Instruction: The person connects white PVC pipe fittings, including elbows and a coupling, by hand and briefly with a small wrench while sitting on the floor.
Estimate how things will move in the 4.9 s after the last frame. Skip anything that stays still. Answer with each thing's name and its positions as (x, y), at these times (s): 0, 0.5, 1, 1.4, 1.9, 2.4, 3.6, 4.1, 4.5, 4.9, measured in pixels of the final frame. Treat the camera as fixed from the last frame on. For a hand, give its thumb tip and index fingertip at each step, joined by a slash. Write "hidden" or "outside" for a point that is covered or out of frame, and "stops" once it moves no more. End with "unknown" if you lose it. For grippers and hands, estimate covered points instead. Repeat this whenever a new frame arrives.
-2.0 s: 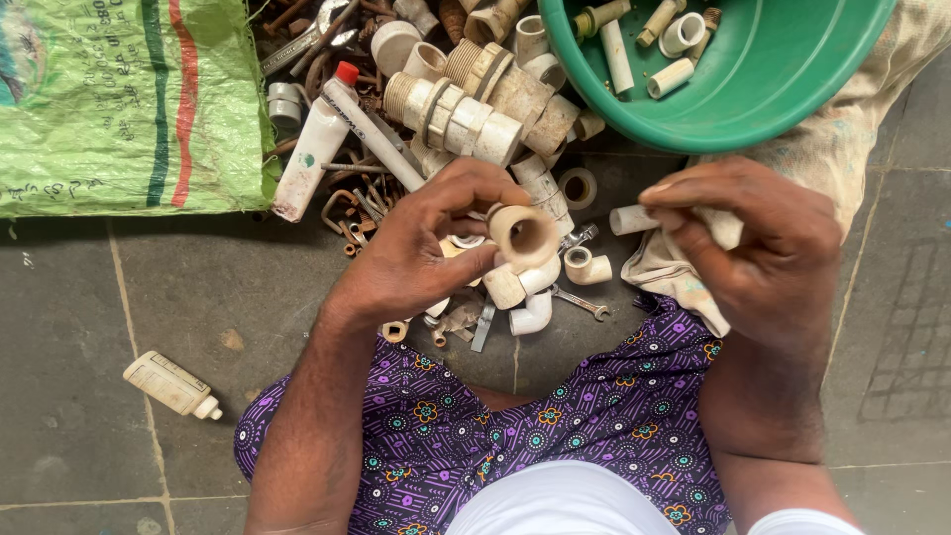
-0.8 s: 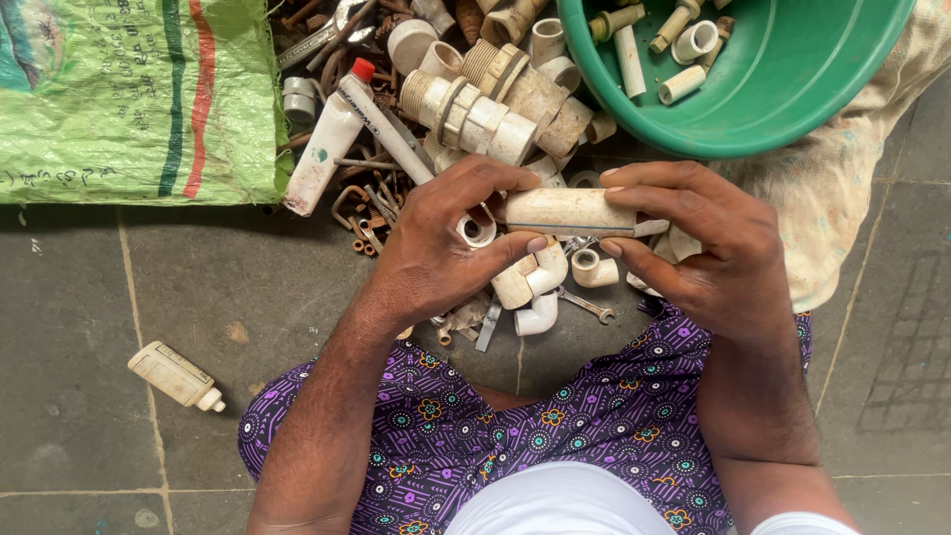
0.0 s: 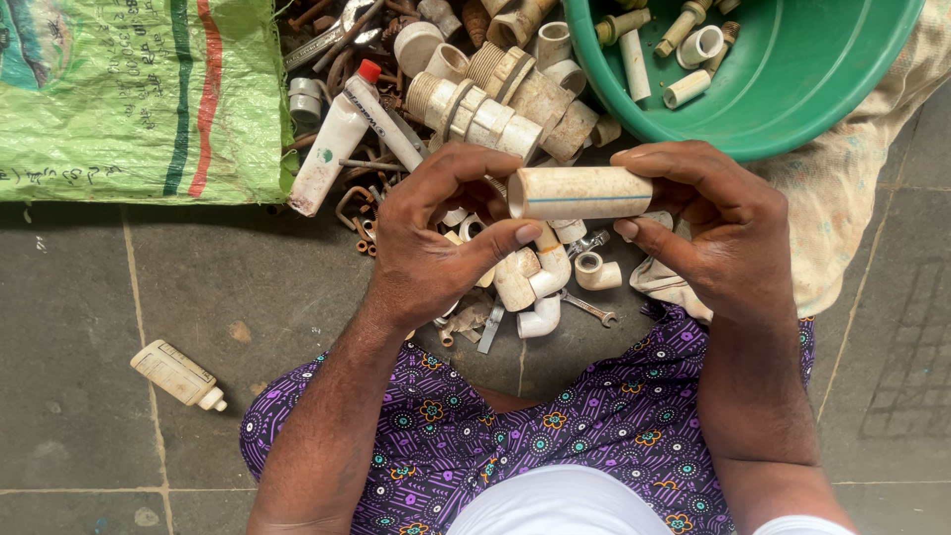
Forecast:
short off-white PVC pipe with blue stripe: (581, 193) (577, 202) (700, 58) (619, 32) stops
small cream PVC end cap: (606, 131) (606, 131) (606, 131) (606, 131) (603, 161) (601, 183) (573, 241) (579, 237) (572, 254) (604, 207)
left hand: (539, 235)/(519, 174) (531, 231)/(507, 195) (513, 194)/(503, 190) (511, 193)/(501, 189) (514, 193)/(505, 190) (524, 200)/(514, 191) (576, 278)/(574, 214) (578, 278)/(579, 219) (568, 249)/(573, 221) (530, 193)/(517, 190)
right hand: (621, 227)/(633, 161) (618, 232)/(639, 172) (718, 122)/(755, 92) (621, 211)/(614, 181) (604, 165)/(606, 120) (590, 194)/(603, 165) (604, 259)/(591, 206) (602, 266)/(600, 206) (579, 282)/(581, 230) (599, 236)/(621, 198)

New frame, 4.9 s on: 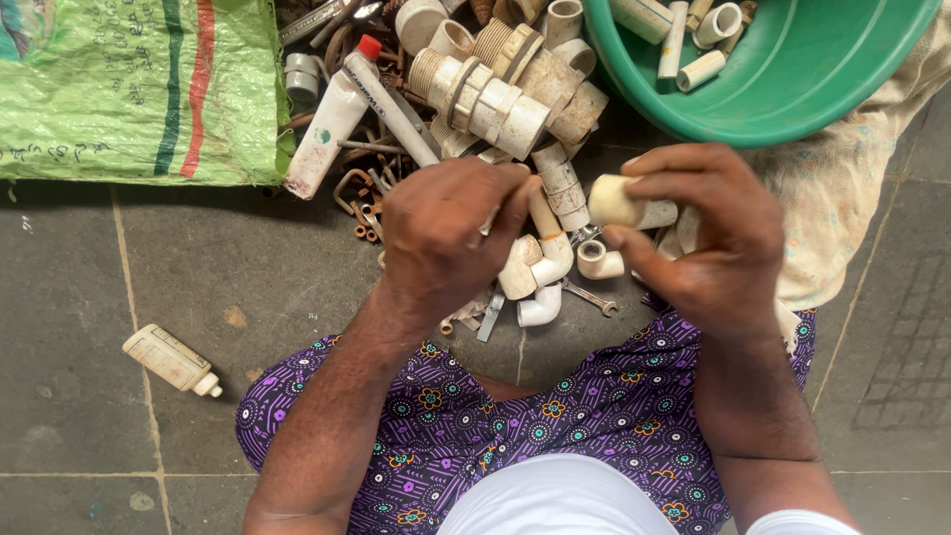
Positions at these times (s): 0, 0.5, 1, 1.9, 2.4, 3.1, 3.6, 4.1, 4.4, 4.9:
small cream PVC end cap: (615, 201) (745, 92) (734, 81) (625, 49) stops
stained white PVC coupling: (657, 214) (657, 214) (657, 214) (639, 216) (633, 217) (592, 241) (594, 228) (602, 201) (615, 197) (588, 204)
left hand: (536, 185)/(523, 182) (528, 191)/(520, 181) (513, 175)/(505, 169) (525, 186)/(510, 178) (527, 184)/(512, 176) (579, 276)/(566, 213) (583, 270)/(568, 203) (569, 237)/(554, 223) (552, 231)/(543, 204) (564, 237)/(549, 223)
right hand: (605, 230)/(629, 192) (728, 137)/(754, 99) (739, 134)/(769, 88) (607, 207)/(608, 176) (629, 223)/(627, 181) (607, 269)/(596, 206) (603, 257)/(611, 196) (613, 238)/(628, 177) (639, 228)/(656, 165) (604, 234)/(628, 181)

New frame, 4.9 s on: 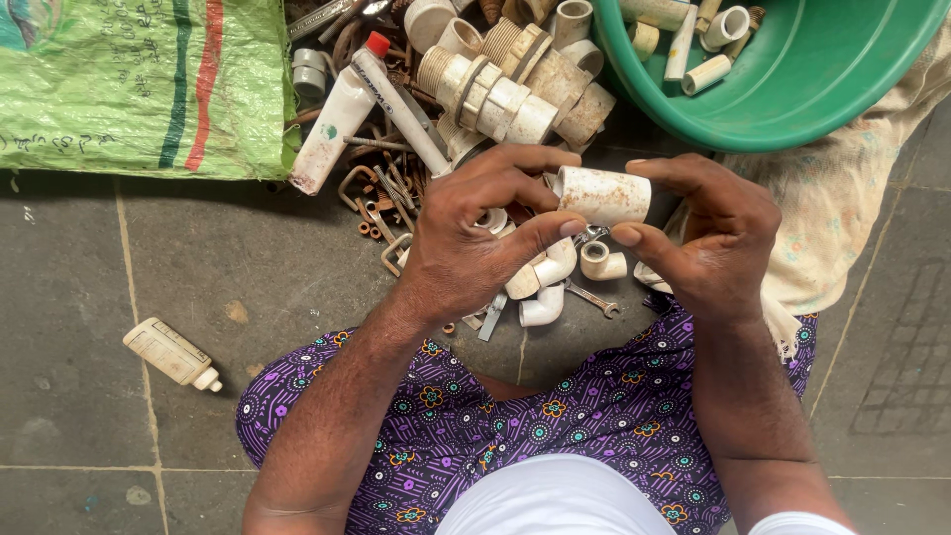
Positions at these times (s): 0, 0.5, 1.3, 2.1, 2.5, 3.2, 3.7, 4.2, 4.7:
stained white PVC coupling: (603, 196) (757, 100) (727, 86) (669, 51) stops
long white PVC pipe with threaded adapter: (407, 120) (407, 120) (407, 120) (407, 120) (407, 120) (407, 120) (410, 129) (355, 111) (422, 158)
left hand: (575, 231)/(560, 217) (519, 170)/(515, 161) (526, 169)/(513, 172) (612, 477)/(565, 470) (556, 425)/(523, 414) (413, 138)/(399, 130) (429, 132)/(390, 112) (379, 95)/(367, 83) (413, 136)/(424, 113)
right hand: (614, 229)/(639, 177) (749, 141)/(805, 99) (746, 125)/(771, 96) (619, 183)/(623, 164) (596, 191)/(597, 174) (556, 208)/(553, 192) (524, 248)/(518, 231) (523, 244)/(520, 230) (536, 227)/(527, 186)

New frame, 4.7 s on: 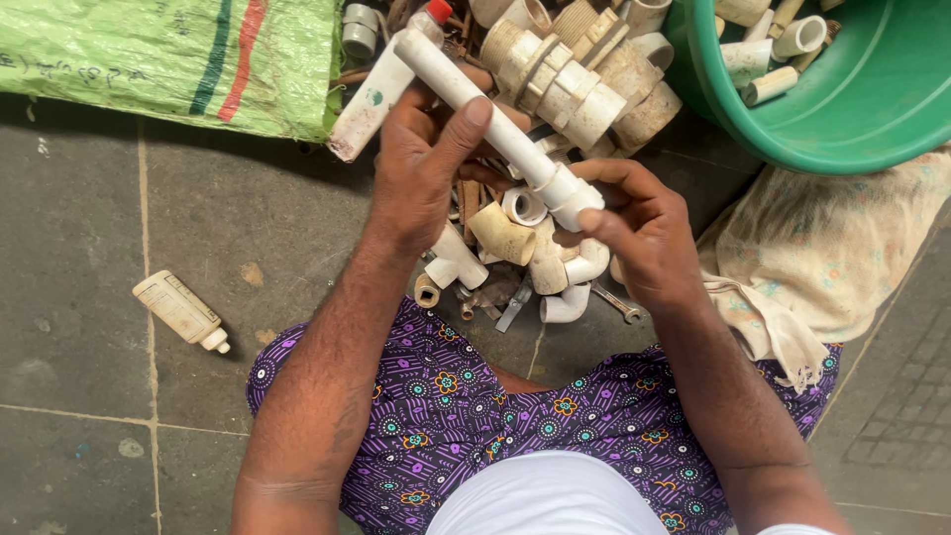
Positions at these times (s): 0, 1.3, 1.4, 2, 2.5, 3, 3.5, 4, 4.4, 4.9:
long white PVC pipe with threaded adapter: (498, 129) (590, 182) (570, 151) (565, 167) (598, 152) (582, 155) (581, 159) (593, 151) (573, 182) (531, 153)
white squeeze tube with red cap: (379, 92) (379, 92) (379, 92) (379, 92) (379, 92) (398, 61) (409, 56) (308, 108) (206, 161) (206, 161)
left hand: (478, 108)/(484, 89) (493, 121)/(514, 140) (468, 100)/(481, 100) (480, 114)/(501, 68) (554, 186)/(563, 150) (408, 110)/(382, 73) (393, 76)/(380, 67) (282, 78)/(255, 85) (586, 159)/(577, 141) (511, 120)/(531, 107)
right hand: (583, 218)/(574, 176) (615, 251)/(681, 209) (616, 225)/(657, 181) (587, 243)/(600, 189) (596, 213)/(616, 158) (577, 208)/(596, 152) (577, 212)/(593, 161) (590, 205)/(606, 153) (574, 228)/(586, 176) (571, 246)/(562, 208)

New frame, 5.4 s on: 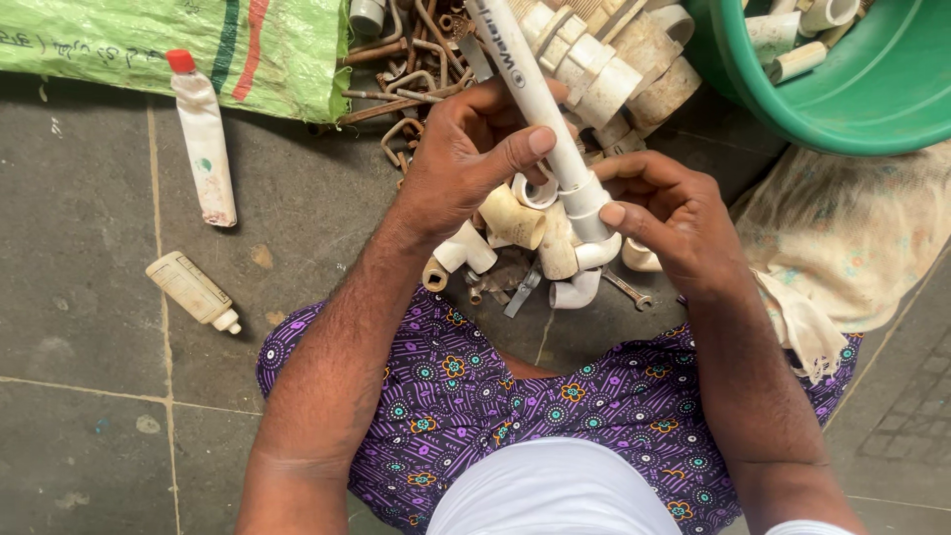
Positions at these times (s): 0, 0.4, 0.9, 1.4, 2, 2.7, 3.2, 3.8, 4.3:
long white PVC pipe with threaded adapter: (545, 119) (539, 115) (544, 117) (541, 121) (558, 146) (584, 107) (574, 105) (571, 100) (595, 108)
left hand: (548, 140)/(560, 100) (518, 109)/(537, 67) (482, 83)/(472, 25) (463, 71)/(463, 14) (488, 81)/(485, 48) (499, 106)/(468, 85) (499, 103)/(455, 79) (494, 94)/(438, 53) (469, 78)/(471, 76)
right hand: (606, 214)/(594, 174) (601, 214)/(599, 167) (617, 212)/(615, 161) (667, 191)/(635, 170) (657, 233)/(633, 177) (698, 145)/(686, 97) (689, 146)/(672, 100) (649, 170)/(685, 120) (672, 172)/(751, 102)

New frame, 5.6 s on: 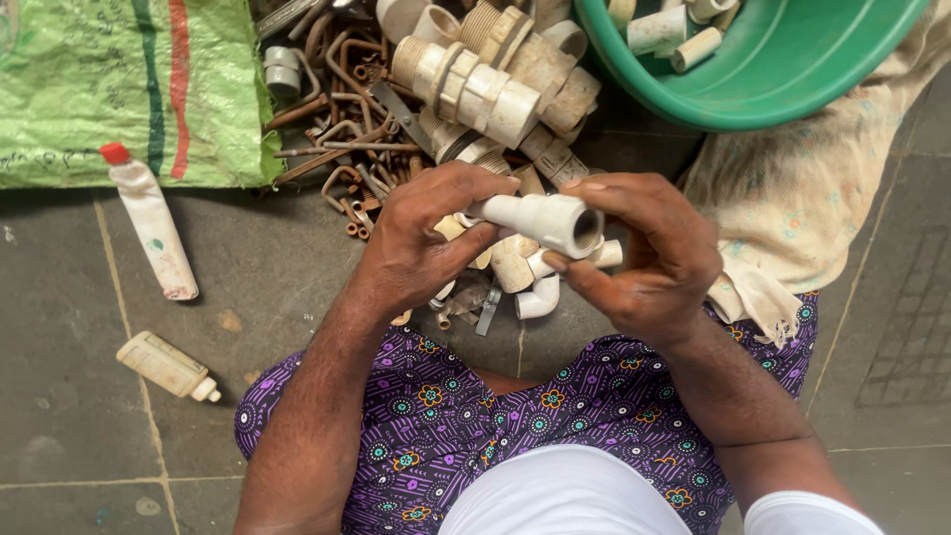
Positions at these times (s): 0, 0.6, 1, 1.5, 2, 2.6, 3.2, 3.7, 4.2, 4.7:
long white PVC pipe with threaded adapter: (528, 215) (527, 224) (519, 184) (493, 164) (478, 158) (471, 167) (486, 131) (492, 134) (498, 134) (535, 131)
left hand: (505, 235)/(514, 186) (506, 242)/(523, 193) (512, 228)/(514, 167) (452, 180)/(429, 151) (429, 161)/(408, 105) (435, 168)/(379, 140) (387, 133)/(359, 96) (373, 136)/(351, 98) (377, 135)/(365, 91) (413, 158)/(399, 122)
right hand: (554, 253)/(588, 189) (557, 263)/(590, 225) (578, 205)/(622, 134) (581, 193)/(587, 130) (548, 206)/(538, 147) (534, 227)/(521, 170) (570, 184)/(594, 129) (596, 172)/(593, 116) (587, 181)/(608, 120) (619, 164)/(659, 107)

